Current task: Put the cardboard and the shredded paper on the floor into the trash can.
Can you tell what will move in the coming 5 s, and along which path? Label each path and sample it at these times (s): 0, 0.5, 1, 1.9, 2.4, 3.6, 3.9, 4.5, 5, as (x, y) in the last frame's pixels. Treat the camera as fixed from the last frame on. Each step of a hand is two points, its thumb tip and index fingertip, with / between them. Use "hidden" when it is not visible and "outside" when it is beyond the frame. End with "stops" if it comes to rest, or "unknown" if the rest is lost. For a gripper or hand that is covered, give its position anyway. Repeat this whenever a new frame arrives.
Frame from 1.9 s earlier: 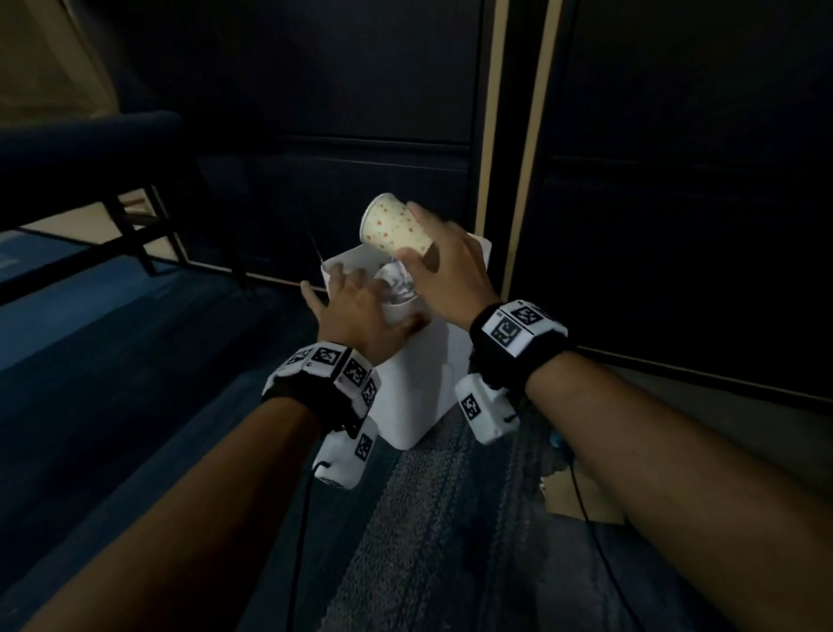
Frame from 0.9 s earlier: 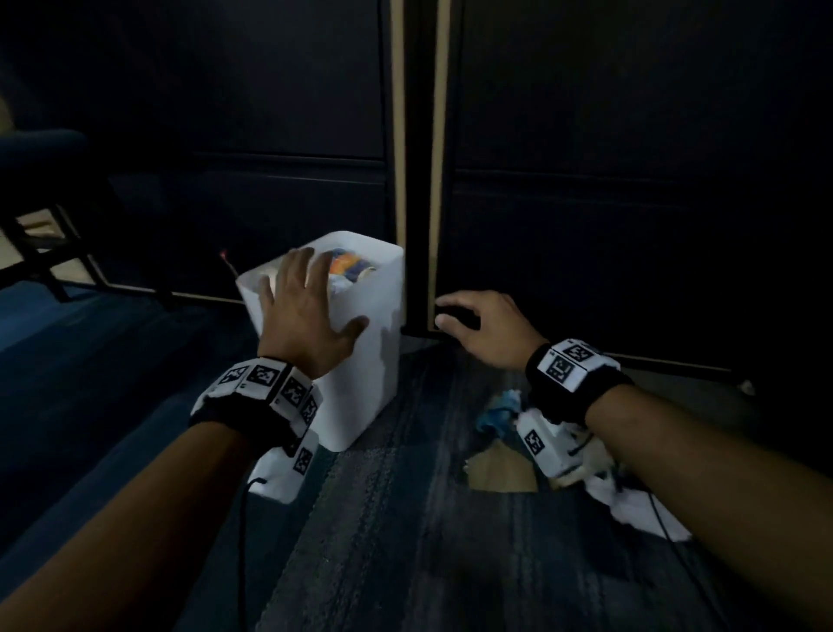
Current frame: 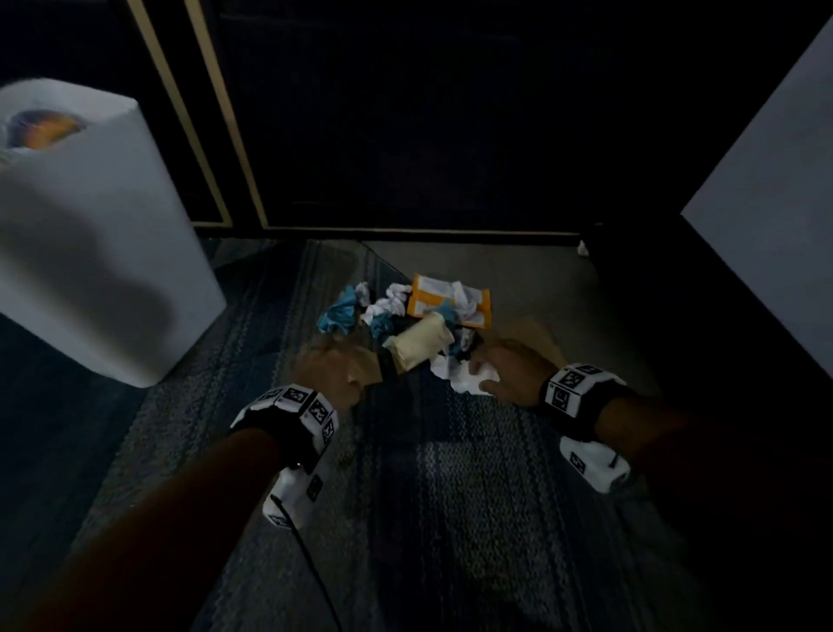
brown cardboard piece: (364, 366) (372, 387) (362, 363) hidden hidden outside stops
large white paper wad: (474, 378) (468, 381) (460, 370) (98, 190) outside (32, 133) stops
white paper strip: hidden hidden hidden hidden hidden (439, 369) (449, 374) (452, 362) (378, 315)
brown cardboard sheet: (534, 337) (534, 337) (534, 337) (534, 337) (534, 337) (534, 337) (534, 337) (529, 326) (444, 244)
left hand: (353, 381)/(345, 358) (367, 376)/(345, 364) (331, 354)/(357, 358) (67, 217)/outside (70, 232)/(6, 207) (374, 347)/(371, 326) (449, 399)/(459, 357) (458, 402)/(451, 366) (365, 313)/(380, 291)
right hand: (479, 386)/(473, 374) (479, 387)/(473, 375) (439, 355)/(462, 356) (77, 227)/(100, 169) outside (450, 316)/(456, 313) (487, 359)/(489, 334) (491, 366)/(492, 342) (461, 289)/(461, 244)

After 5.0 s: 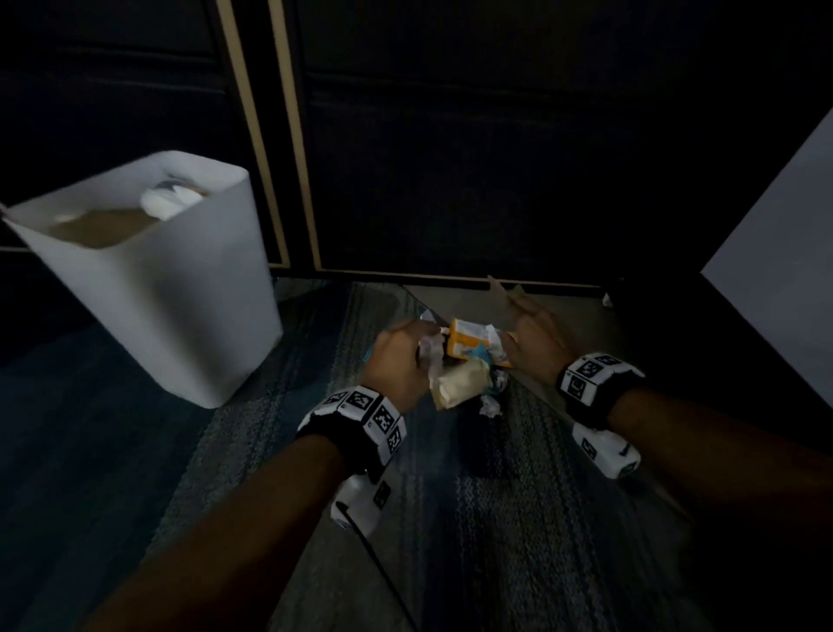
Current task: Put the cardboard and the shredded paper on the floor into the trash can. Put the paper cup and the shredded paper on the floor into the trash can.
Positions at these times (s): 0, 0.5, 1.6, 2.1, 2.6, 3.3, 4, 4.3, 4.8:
small printed paper ball: (380, 420) (380, 420) (380, 420) (380, 420) (380, 420) (345, 353) (294, 255) (143, 113) (160, 130)
white paper strip: (431, 353) (173, 227) (86, 193) (99, 205) stops
brown cardboard sheet: (509, 298) (305, 224) (99, 156) (114, 172) stops
crushed cream paper cup: (462, 383) (462, 383) (462, 383) (462, 383) (462, 383) (449, 387) (363, 233) (292, 132) (213, 153)
left hand: (421, 351)/(435, 332) (174, 235)/(184, 208) (156, 283)/(126, 223) (142, 265)/(110, 234) (353, 371)/(351, 346) (395, 432)/(405, 420) (301, 266)/(309, 238) (151, 126)/(157, 88) (151, 127)/(162, 102)
right hand: (502, 334)/(502, 293) (337, 248)/(333, 204) (133, 212)/(119, 214) (220, 256)/(207, 254) (394, 333)/(389, 329) (447, 393)/(445, 377) (348, 250)/(356, 209) (257, 123)/(266, 71) (189, 159)/(182, 121)

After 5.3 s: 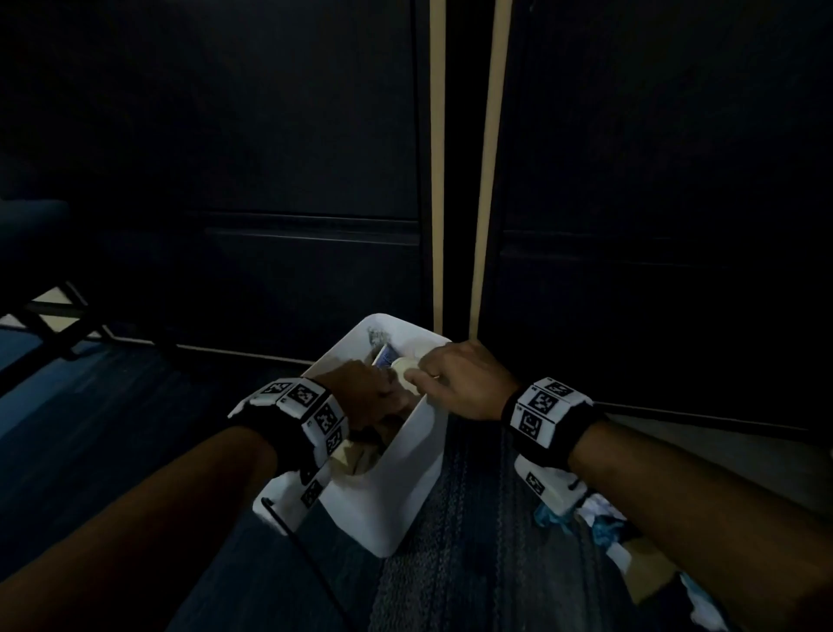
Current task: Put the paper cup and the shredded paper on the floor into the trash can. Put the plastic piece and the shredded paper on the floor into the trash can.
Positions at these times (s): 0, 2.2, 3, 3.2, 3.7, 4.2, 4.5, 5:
large crumpled blue piece: (551, 517) (551, 517) (565, 495) (576, 497) (560, 408) (371, 329) (365, 362) (378, 378)
flat blue scrap: hidden (658, 560) (651, 596) (663, 581) (604, 420) (435, 355) (391, 381) (405, 355)
left hand: (393, 399)/(393, 387) (579, 550)/(569, 507) (576, 557)/(568, 510) (585, 559)/(580, 512) (565, 473)/(564, 417) (392, 397)/(380, 342) (389, 403)/(370, 394) (384, 395)/(369, 370)
right hand: (409, 370)/(438, 395) (660, 587)/(651, 551) (656, 586)/(653, 561) (669, 592)/(662, 561) (599, 428)/(603, 421) (442, 378)/(423, 346) (404, 401)/(375, 365) (447, 390)/(436, 352)

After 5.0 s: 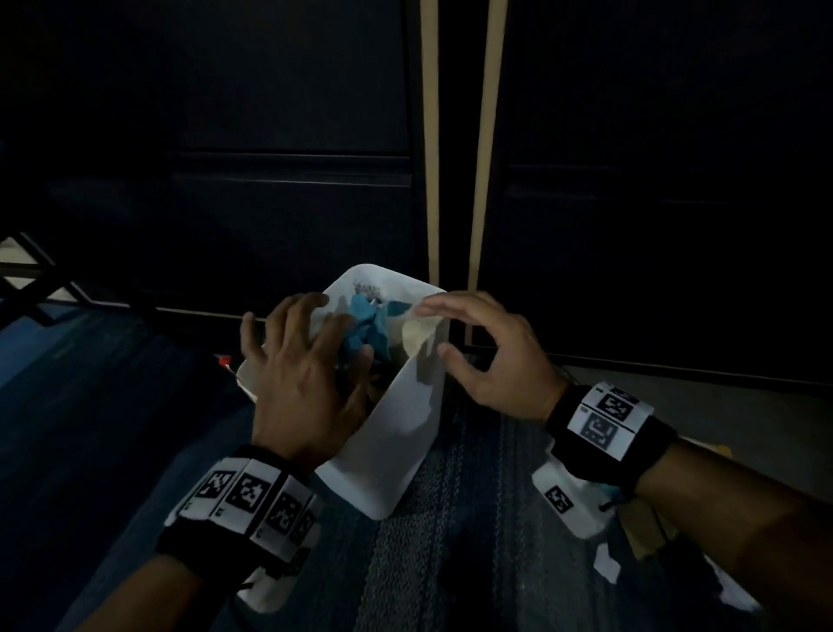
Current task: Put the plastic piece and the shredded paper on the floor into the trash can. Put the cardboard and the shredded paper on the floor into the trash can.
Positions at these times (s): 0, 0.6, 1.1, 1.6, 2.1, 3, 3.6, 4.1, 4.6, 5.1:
small flat white scrap: (607, 563) (607, 563) (603, 558) (618, 549) (523, 424) hidden hidden hidden hidden hidden
small white paper wad: (734, 590) (745, 589) (755, 588) (743, 551) (570, 394) hidden hidden hidden hidden hidden
small crumpled blue piece: (612, 492) (612, 492) (612, 492) (612, 492) (612, 492) (612, 492) (612, 492) (612, 492) (611, 492) (568, 417)
crumpled paper with lines of print: (739, 522) (739, 522) (739, 522) (739, 522) (739, 522) (739, 522) (739, 522) (739, 522) (724, 521) (632, 417)
left hand: (369, 353)/(352, 326) (572, 517)/(586, 486) (597, 603)/(614, 581) (607, 551)/(604, 544) (514, 430)/(542, 431) (365, 360)/(359, 382) (509, 386)/(513, 387) (595, 510)/(608, 475) (607, 534)/(605, 487) (585, 468)/(581, 438)
right hand: (442, 346)/(429, 303) (650, 482)/(639, 470) (736, 598)/(717, 558) (710, 562)/(708, 545) (554, 395)/(550, 373) (407, 355)/(396, 353) (553, 389)/(548, 373) (679, 478)/(675, 460) (707, 539)/(699, 525) (627, 434)/(616, 422)

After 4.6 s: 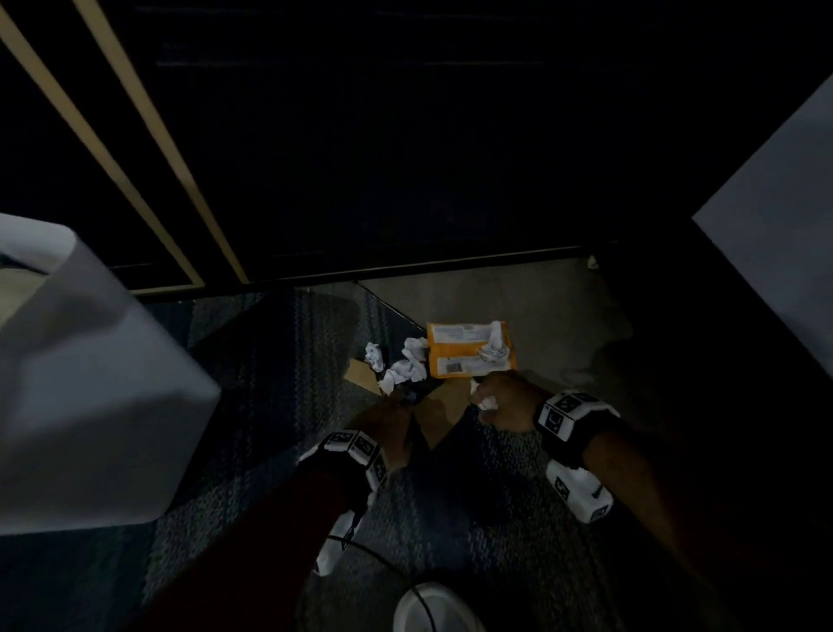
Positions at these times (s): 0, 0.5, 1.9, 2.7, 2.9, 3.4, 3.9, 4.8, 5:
small crumpled blue piece: (409, 395) (326, 346) outside outside hidden hidden hidden hidden hidden
crumpled paper with lines of print: (483, 396) (377, 331) outside (37, 248) stops
crumpled white paper: (401, 374) (401, 374) (401, 374) (401, 374) (401, 374) (404, 385) (375, 340) outside outside
twisted white paper scrap: (495, 345) hidden hidden hidden hidden (496, 354) (435, 321) outside outside
left hand: (404, 437)/(403, 392) (341, 396)/(343, 364) outside (360, 394)/(354, 334) (384, 423)/(402, 375) (398, 437)/(386, 398) (373, 398)/(366, 345) outside outside
right hand: (480, 411)/(478, 400) (391, 344)/(381, 335) outside (412, 338)/(414, 317) (462, 351)/(458, 333) (483, 362)/(493, 340) (428, 339)/(428, 305) outside outside

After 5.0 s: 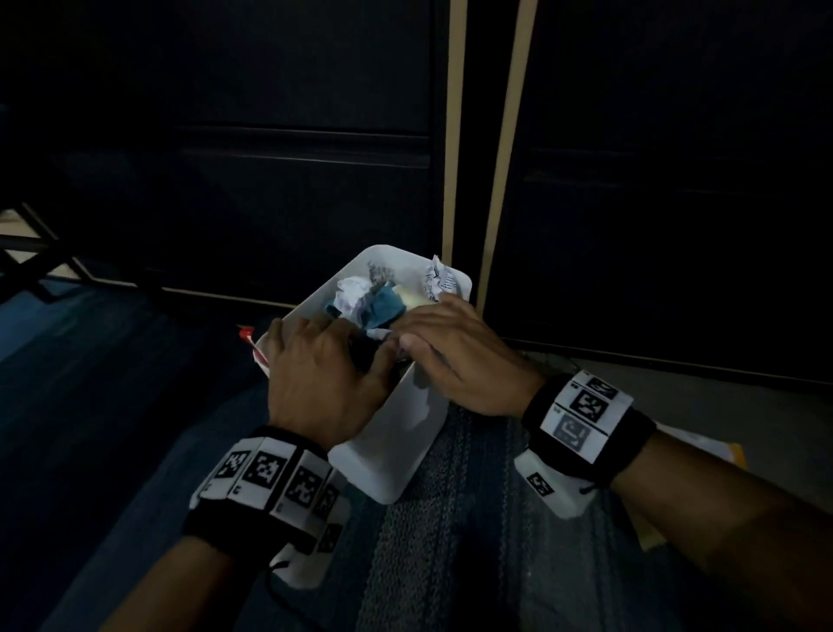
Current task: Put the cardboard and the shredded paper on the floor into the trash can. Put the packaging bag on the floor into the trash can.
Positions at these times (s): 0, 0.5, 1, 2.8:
left hand: (398, 341)/(362, 363) (401, 341)/(377, 327) (587, 446)/(586, 404) unknown
right hand: (408, 337)/(392, 344) (508, 336)/(505, 309) (632, 416)/(635, 398) unknown

